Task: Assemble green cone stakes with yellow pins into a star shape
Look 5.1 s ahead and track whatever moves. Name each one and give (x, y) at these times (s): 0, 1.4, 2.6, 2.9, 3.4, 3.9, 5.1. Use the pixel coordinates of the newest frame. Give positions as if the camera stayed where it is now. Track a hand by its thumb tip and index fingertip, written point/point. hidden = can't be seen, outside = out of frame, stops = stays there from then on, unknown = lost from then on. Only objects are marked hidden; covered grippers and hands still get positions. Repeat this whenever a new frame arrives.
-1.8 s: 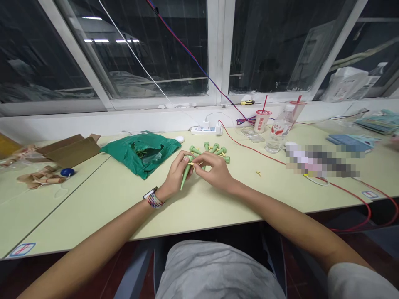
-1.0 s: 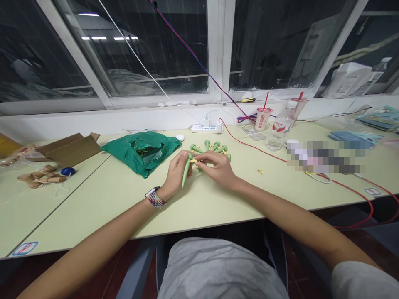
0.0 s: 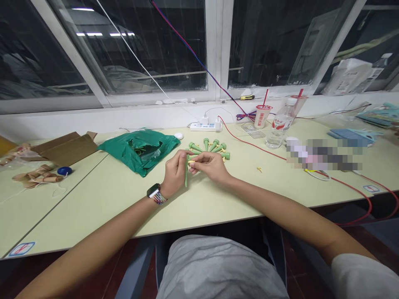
green cone stake: (186, 170) (194, 166) (193, 168) stops
small yellow pin: (259, 169) hidden (194, 157) (195, 158) (196, 158) (199, 161) (199, 160)
left hand: (186, 154)/(194, 155) (201, 163)/(200, 151) stops
right hand: (188, 165)/(193, 163) (257, 164)/(256, 165) (197, 158)/(197, 160) (199, 160)/(199, 159) (201, 160)/(200, 161) (199, 156)/(206, 170) (202, 156)/(204, 164)

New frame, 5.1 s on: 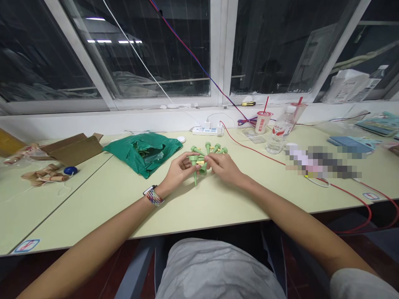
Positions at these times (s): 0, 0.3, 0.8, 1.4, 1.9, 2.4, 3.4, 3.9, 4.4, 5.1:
green cone stake: (195, 172) (195, 172) (195, 172) (195, 173) (196, 171) (195, 171) (194, 171) (194, 170) (201, 169) (198, 147)
left hand: (203, 166)/(201, 155) (203, 167)/(202, 156) (203, 167)/(202, 156) (203, 168)/(203, 157) (203, 167)/(203, 156) (202, 166)/(201, 155) (203, 168)/(201, 155) (204, 169)/(202, 157) (198, 157)/(201, 156) (196, 138)/(192, 139)
right hand: (204, 160)/(206, 167) (205, 160)/(209, 170) (204, 163)/(206, 169) (202, 162)/(207, 172) (201, 163)/(207, 171) (202, 163)/(208, 172) (202, 160)/(208, 171) (202, 161)/(209, 172) (206, 152)/(210, 165) (240, 135)/(240, 146)

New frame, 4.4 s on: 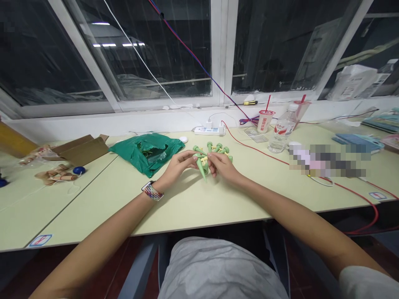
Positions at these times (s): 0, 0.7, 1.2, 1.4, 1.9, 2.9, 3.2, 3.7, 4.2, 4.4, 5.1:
green cone stake: (201, 169) (199, 147) (202, 149) stops
left hand: (199, 157)/(202, 156) (197, 139)/(193, 139) (199, 142)/(198, 146) (200, 142)/(199, 145) (202, 143)/(201, 144) (186, 148)/(189, 148) (182, 157)/(187, 153) stops
right hand: (207, 152)/(210, 164) (241, 135)/(240, 145) (237, 138)/(237, 146) (236, 138)/(236, 147) (235, 139)/(234, 148) (238, 145)/(237, 150) (240, 151)/(233, 150) (238, 152)/(232, 150) stops

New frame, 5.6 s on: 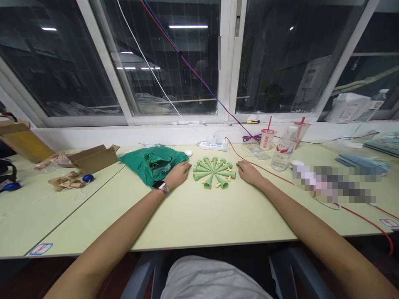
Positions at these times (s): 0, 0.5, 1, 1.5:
left hand: (187, 169)/(193, 166) (186, 169)/(191, 169) (198, 171)/(199, 174) (200, 177)/(201, 175)

